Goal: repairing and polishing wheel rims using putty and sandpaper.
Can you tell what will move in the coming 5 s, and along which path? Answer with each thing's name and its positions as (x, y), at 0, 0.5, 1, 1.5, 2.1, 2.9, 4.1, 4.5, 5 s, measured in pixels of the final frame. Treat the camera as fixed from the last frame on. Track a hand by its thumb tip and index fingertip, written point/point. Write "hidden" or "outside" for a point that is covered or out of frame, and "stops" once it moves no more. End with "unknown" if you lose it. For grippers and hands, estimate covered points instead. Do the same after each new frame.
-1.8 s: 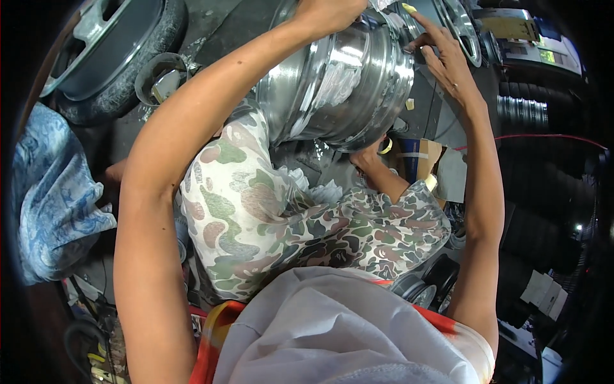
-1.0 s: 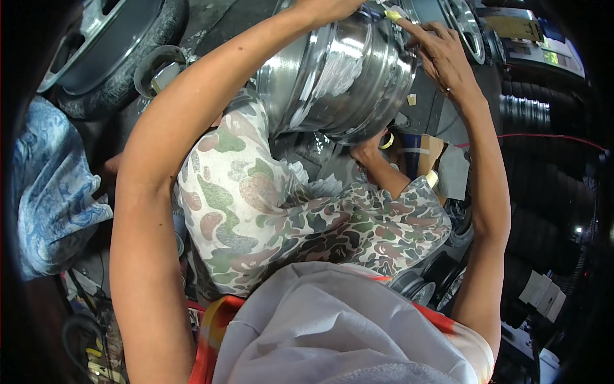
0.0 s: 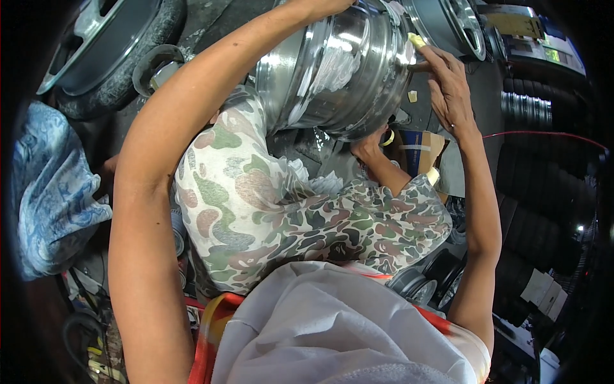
small square putty palette: hidden hidden (388, 3) (385, 10) outside outside outside outside outside
right hand: (429, 80)/(415, 48) (411, 103)/(388, 83) (432, 77)/(442, 47) (413, 50)/(412, 13) (410, 50)/(399, 16) (416, 57)/(415, 23) (413, 49)/(414, 17) (415, 47)/(410, 14) (411, 85)/(406, 55)

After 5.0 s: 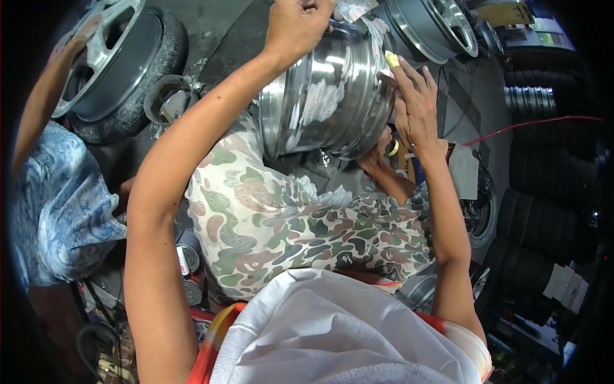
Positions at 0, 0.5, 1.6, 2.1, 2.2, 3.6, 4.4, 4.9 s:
small square putty palette: (355, 9) (360, 18) (362, 16) (361, 16) (361, 16) (355, 15) (356, 54) (338, 12)
left hand: outside/(331, 3) (348, 10)/(343, 15) (342, 6)/(337, 11) (341, 4)/(339, 9) (341, 4)/(339, 9) (335, 13)/(332, 17) (335, 52)/(332, 53) (320, 7)/(315, 8)
right hand: (401, 93)/(391, 64) (395, 51)/(386, 16) (400, 78)/(388, 49) (399, 86)/(383, 60) (398, 94)/(382, 69) (418, 98)/(419, 68) (391, 92)/(380, 59) (404, 47)/(399, 21)

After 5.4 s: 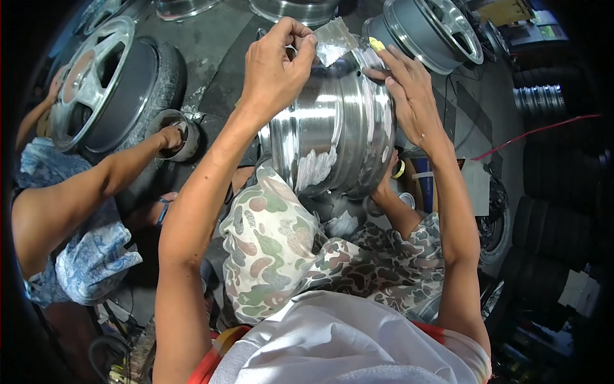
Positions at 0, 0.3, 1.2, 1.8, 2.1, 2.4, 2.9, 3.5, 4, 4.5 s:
small square putty palette: (334, 41) (334, 40) (329, 46) (334, 48) (327, 43) (329, 45) (329, 35) outside (317, 150) (319, 140)
left hand: (312, 40)/(308, 41) (312, 40)/(308, 40) (305, 51)/(303, 50) (308, 54)/(305, 53) (305, 48)/(301, 48) (305, 48)/(302, 49) (304, 38)/(301, 40) outside (305, 146)/(303, 147) (310, 132)/(302, 135)
right hand: (392, 81)/(379, 50) (398, 84)/(387, 53) (395, 78)/(381, 46) (383, 58)/(364, 28) (394, 83)/(375, 51) (400, 83)/(386, 51) (403, 113)/(391, 81) (428, 154)/(444, 129) (408, 121)/(420, 102) (410, 127)/(414, 107)

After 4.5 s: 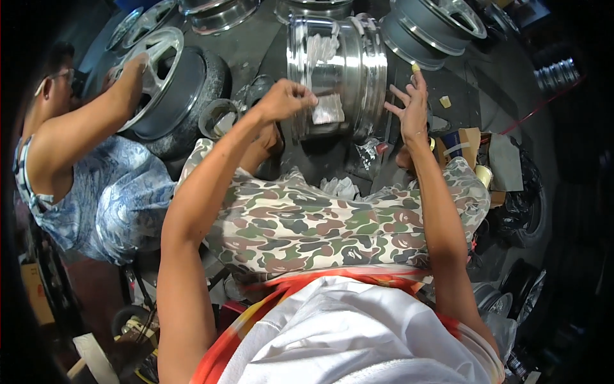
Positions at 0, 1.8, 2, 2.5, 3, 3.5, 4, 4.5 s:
small square putty palette: (328, 108) (344, 53) (328, 26) (319, 16) (320, 15) (319, 13) (312, 12) (309, 13)
left hand: (317, 102)/(313, 106) (330, 47)/(325, 50) (306, 29)/(305, 32) (298, 11)/(292, 15) (300, 12)/(294, 17) (296, 10)/(292, 14) (290, 11)/(288, 16) (287, 12)/(288, 17)
right hand: (411, 85)/(416, 69) (380, 65)/(358, 24) (383, 66)/(367, 29) (378, 42)/(353, 19) (380, 42)/(356, 17) (378, 44)/(351, 19) (378, 38)/(347, 17) (384, 34)/(363, 10)

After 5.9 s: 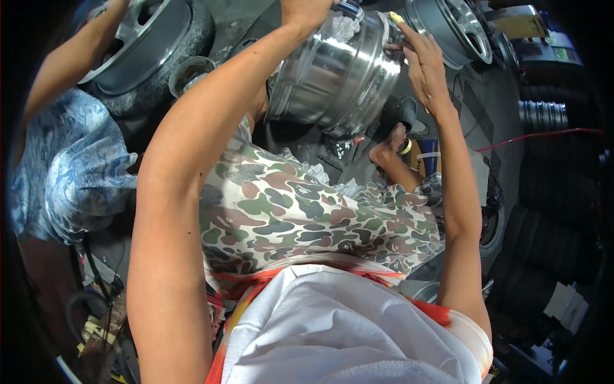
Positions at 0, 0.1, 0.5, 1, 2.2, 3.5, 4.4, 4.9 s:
small square putty palette: hidden hidden hidden (261, 159) (297, 141) stops
crumpled light gray rag: (331, 180) (331, 180) (331, 180) (331, 180) (383, 172) (413, 185) (386, 173) (353, 185)
left hand: outside outside outside (279, 147)/(280, 146) (377, 202)/(381, 179) (388, 198)/(398, 184) (354, 166)/(363, 173) (355, 204)/(356, 199)
right hand: (411, 48)/(401, 22) (423, 58)/(418, 33) (459, 131)/(471, 110) (445, 149)/(454, 121) (395, 207)/(413, 175) (409, 199)/(435, 161) (362, 199)/(388, 165) (401, 186)/(432, 165)

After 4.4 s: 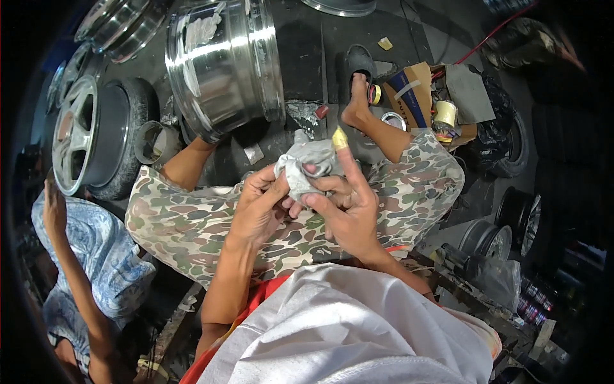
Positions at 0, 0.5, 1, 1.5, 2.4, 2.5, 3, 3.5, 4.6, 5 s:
small square putty palette: (253, 153) (253, 153) hidden hidden (258, 89) (282, 74) (307, 24) (291, 36) (306, 49) (303, 47)
crumpled light gray rag: (305, 167) (318, 174) (296, 158) stops
narrow metal putty blade: hidden hidden hidden (367, 179) (369, 194) (370, 189) (385, 43) (350, 45) (355, 49) (313, 78)
left hand: (283, 168)/(301, 168) (335, 188)/(339, 179) (254, 157)/(261, 147) (236, 162)/(235, 163) (226, 80)/(221, 90) (243, 62)/(235, 74) (264, 19)/(257, 26) (262, 32)/(252, 38) (276, 41)/(264, 49) (276, 38)/(263, 48)
right hand: (308, 198)/(331, 142) (362, 155)/(390, 114) (401, 124)/(427, 102) (409, 191)/(434, 179) (365, 185)/(380, 165) (386, 177)/(405, 159) (385, 79)/(432, 36) (370, 81)/(398, 41) (371, 83)/(401, 59) (337, 101)/(352, 83)

